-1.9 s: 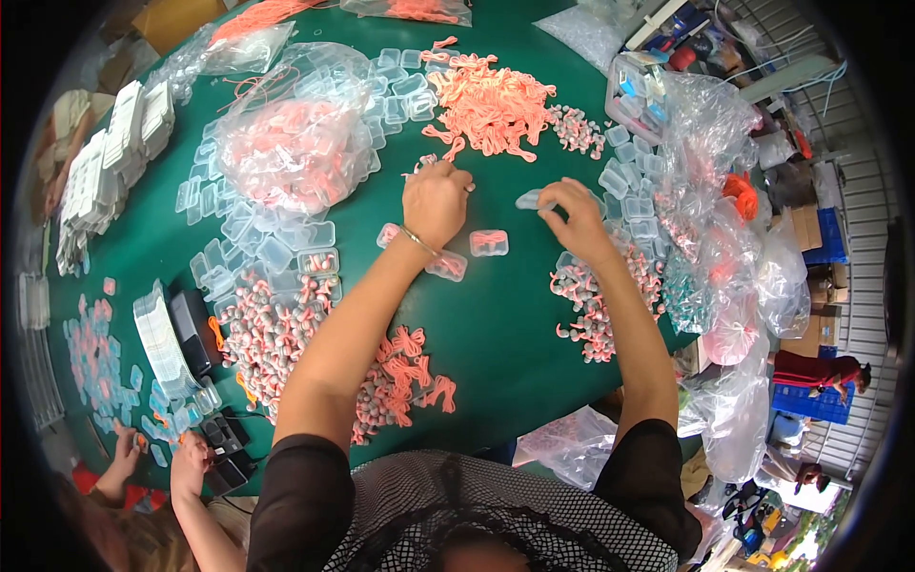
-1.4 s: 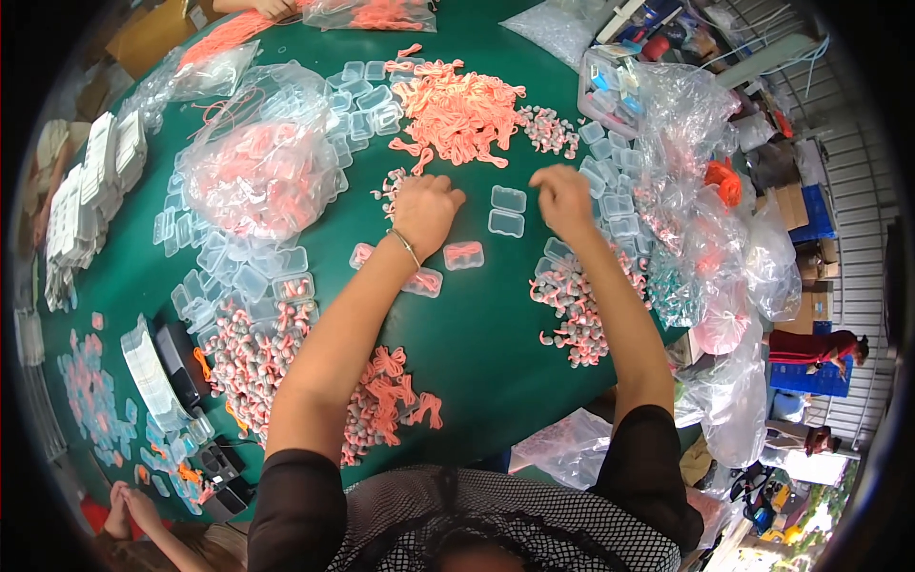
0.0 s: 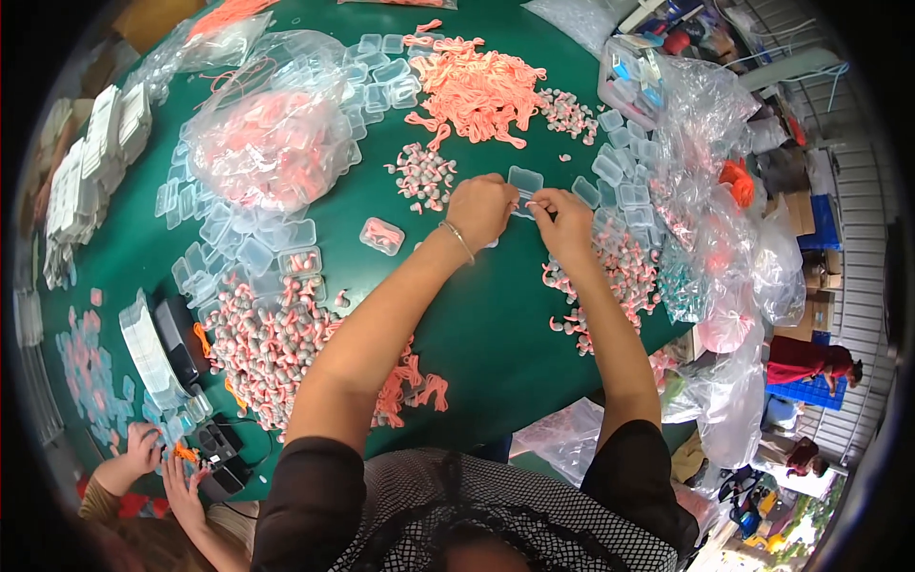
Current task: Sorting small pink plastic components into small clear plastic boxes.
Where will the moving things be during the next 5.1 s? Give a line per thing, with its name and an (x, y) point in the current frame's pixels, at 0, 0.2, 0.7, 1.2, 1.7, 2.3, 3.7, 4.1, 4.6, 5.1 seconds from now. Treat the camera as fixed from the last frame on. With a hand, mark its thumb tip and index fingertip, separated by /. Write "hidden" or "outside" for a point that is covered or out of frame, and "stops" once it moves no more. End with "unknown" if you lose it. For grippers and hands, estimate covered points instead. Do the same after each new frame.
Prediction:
bundled pink cord: (510, 140) (510, 140) (508, 141) (511, 198) (506, 202) hidden hidden hidden hidden hidden
left hand: (508, 205)/(511, 202) (504, 203)/(506, 201) (503, 219)/(505, 191) (493, 219)/(494, 191) (492, 221)/(493, 191) (506, 202)/(498, 189) (297, 110)/(320, 102) (272, 82)/(280, 91) (346, 174)/(354, 159) (406, 222)/(406, 215)
right hand: (531, 206)/(536, 200) (519, 208)/(522, 204) (516, 152)/(519, 141) (522, 202)/(524, 194) (519, 188)/(520, 179) (519, 202)/(515, 183) (319, 112)/(335, 75) (288, 76)/(304, 74) (502, 186)/(500, 174) (496, 211)/(491, 202)

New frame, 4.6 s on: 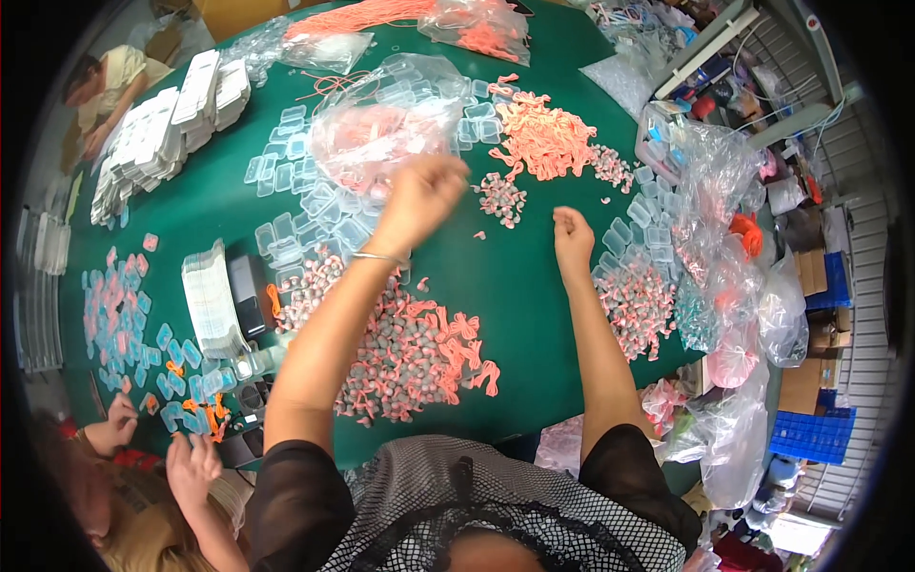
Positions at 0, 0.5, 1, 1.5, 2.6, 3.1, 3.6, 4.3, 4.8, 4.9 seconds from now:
small clear hinged box: hidden hidden (602, 237) (541, 253) (548, 255) stops
bundled pink cord: hidden hidden hidden hidden hidden (571, 170) (563, 228) (546, 249) stops
pink and grey earplugs: hidden hidden hidden (497, 231) (548, 254) (547, 254) (547, 254) hidden hidden hidden
left hand: (455, 181)/(462, 172) (478, 235)/(478, 230) (494, 234)/(496, 229) (493, 234)/(498, 227) (540, 258)/(539, 248) (539, 267)/(543, 239) (540, 267)/(542, 240) (537, 265)/(541, 243) (538, 264)/(542, 234) (539, 264)/(542, 234)
right hand: (557, 219)/(556, 208) (549, 239)/(547, 230) (610, 232)/(610, 225) (550, 243)/(544, 235) (557, 252)/(562, 253) (568, 178)/(577, 173) (574, 232)/(572, 229) (560, 248)/(555, 246) stops

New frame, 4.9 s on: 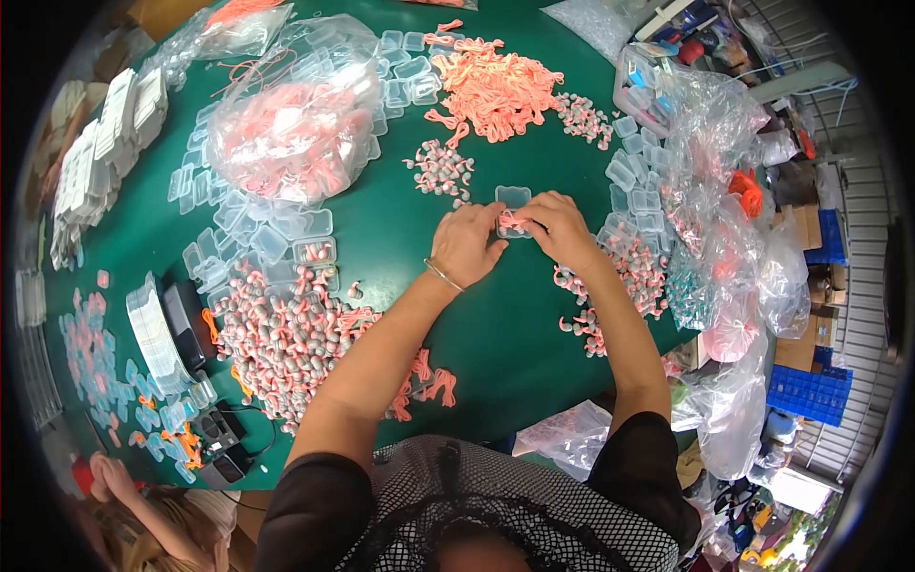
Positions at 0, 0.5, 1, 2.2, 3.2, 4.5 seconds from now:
small clear hinged box: (513, 226) (512, 224) (513, 223) (474, 245) stops
small clear hinged box: hidden hidden hidden (616, 166) (532, 185) (497, 178)
left hand: (501, 245)/(503, 209) (502, 240)/(505, 209) (503, 240)/(504, 203) (464, 245)/(463, 233) (489, 213)/(487, 200) (435, 212)/(434, 205)
right hand: (526, 223)/(521, 219) (532, 224)/(524, 217) (531, 204)/(528, 187) (610, 183)/(613, 172) (527, 203)/(525, 195) (485, 208)/(487, 204)

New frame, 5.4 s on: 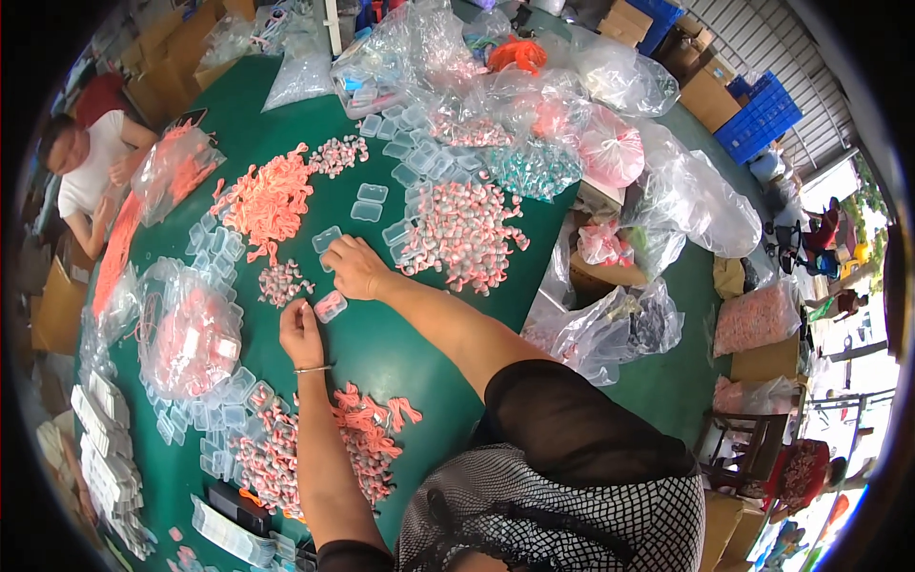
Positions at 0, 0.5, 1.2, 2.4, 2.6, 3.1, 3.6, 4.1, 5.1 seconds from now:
left hand: (306, 305)/(304, 300) (308, 300)/(306, 297) (325, 281)/(322, 276) (326, 278)/(323, 270) (326, 278)/(322, 271) (326, 279)/(321, 275) (325, 279)/(322, 277) (328, 278)/(324, 274) (329, 288)/(326, 282)
right hand: (341, 273)/(330, 265) (368, 281)/(350, 267) (388, 259)/(373, 249) (388, 257)/(374, 250) (387, 258)/(373, 252) (387, 259)/(374, 253) (386, 259)/(374, 255) (387, 257)/(375, 253) (385, 264)/(373, 261)

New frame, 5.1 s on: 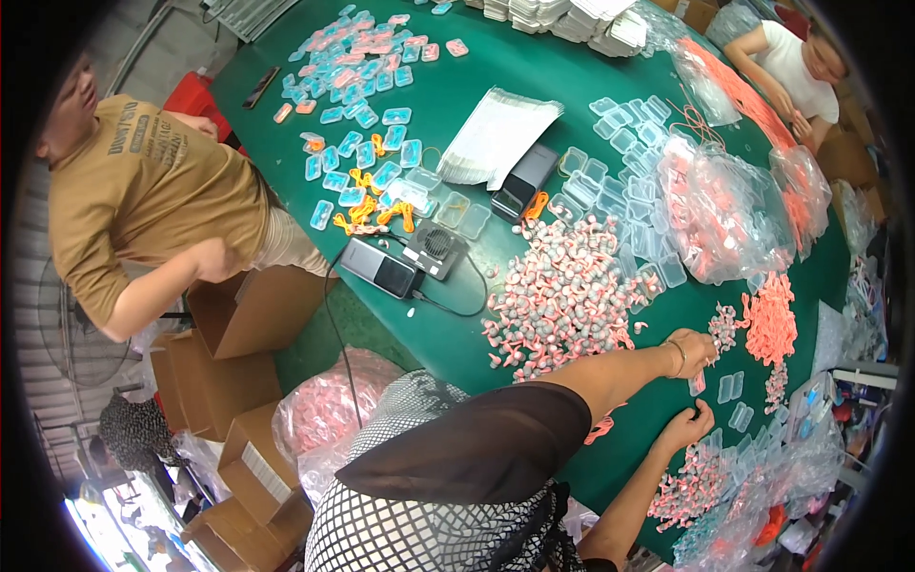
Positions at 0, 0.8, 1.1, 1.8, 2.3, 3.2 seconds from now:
left hand: (701, 366)/(706, 363) (701, 352)/(705, 350) (699, 347)/(702, 345) (703, 338)/(705, 329) (699, 341)/(702, 338) (689, 311)/(690, 305)
right hand: (693, 413)/(699, 403) outside (629, 565)/(638, 559) (417, 508)/(425, 506) outside outside

